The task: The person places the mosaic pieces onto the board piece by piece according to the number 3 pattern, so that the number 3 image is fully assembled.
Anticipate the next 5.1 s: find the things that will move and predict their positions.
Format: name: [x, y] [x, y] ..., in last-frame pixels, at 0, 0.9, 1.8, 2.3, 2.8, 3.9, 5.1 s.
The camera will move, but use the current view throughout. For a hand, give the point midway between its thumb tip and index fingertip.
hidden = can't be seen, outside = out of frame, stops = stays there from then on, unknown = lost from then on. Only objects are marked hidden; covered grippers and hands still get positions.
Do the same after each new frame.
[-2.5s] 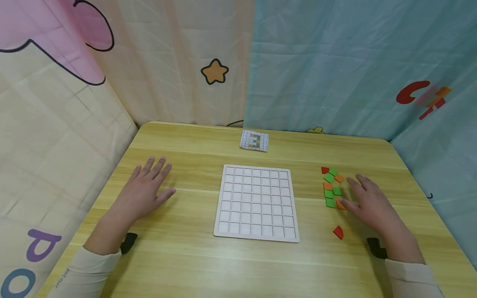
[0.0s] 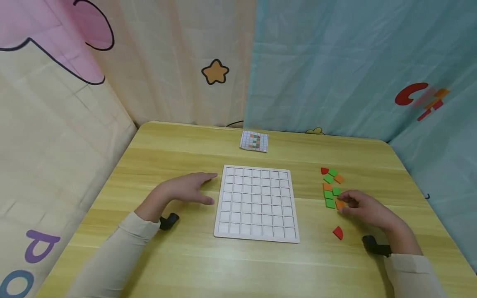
left hand: [214, 189] [223, 204] unknown

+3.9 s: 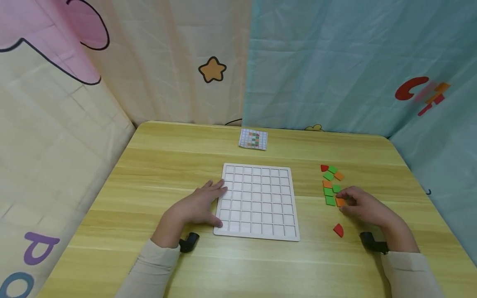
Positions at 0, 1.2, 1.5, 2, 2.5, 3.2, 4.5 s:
orange square mosaic tile: [340, 202] [339, 203] [339, 204] [339, 203] [338, 199] [321, 187] [290, 173]
right hand: [339, 205] [339, 206] [339, 207] [339, 205] [337, 201] [320, 190] [289, 177]

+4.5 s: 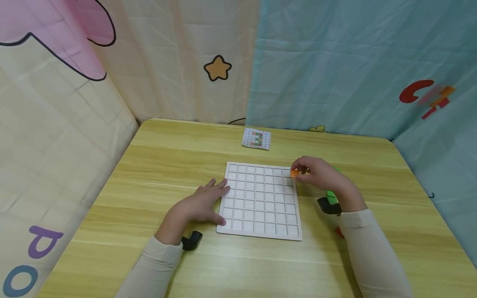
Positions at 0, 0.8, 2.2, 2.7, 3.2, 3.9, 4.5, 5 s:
orange square mosaic tile: [294, 173] [277, 169] [256, 169] [252, 171] [250, 173] stops
right hand: [292, 177] [275, 172] [255, 171] [250, 174] [248, 176] stops

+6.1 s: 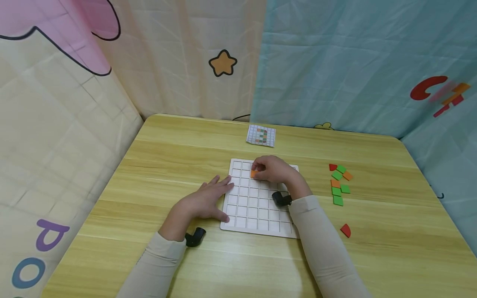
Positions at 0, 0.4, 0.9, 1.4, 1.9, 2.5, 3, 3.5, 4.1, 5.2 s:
right hand: [252, 175] [252, 173] [255, 172] [266, 175] [284, 181] [317, 189] [331, 192] [336, 199] [338, 203] [337, 204]

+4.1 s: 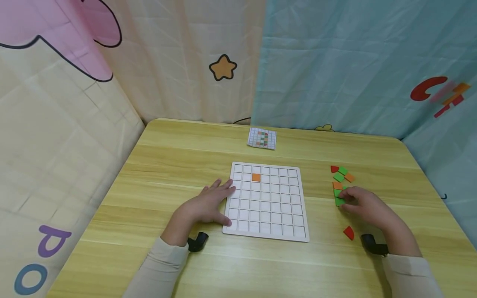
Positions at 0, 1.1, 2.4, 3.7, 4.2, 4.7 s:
green square mosaic tile: [339, 202] [339, 202] [340, 202] [337, 199] [334, 196] [329, 194]
right hand: [340, 205] [339, 206] [338, 206] [336, 202] [333, 200] [328, 197]

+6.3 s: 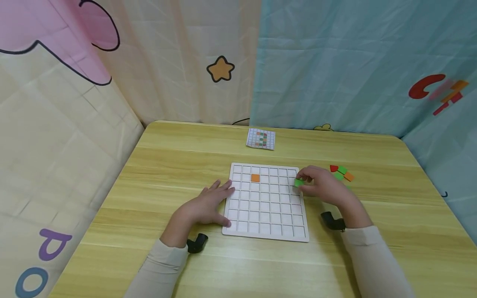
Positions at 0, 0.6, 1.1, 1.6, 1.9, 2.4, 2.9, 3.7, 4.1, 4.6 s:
green square mosaic tile: [298, 183] [285, 180] [277, 179] [271, 178] [269, 177] [267, 176] stops
right hand: [297, 185] [284, 183] [276, 181] [269, 180] [268, 179] [264, 178] stops

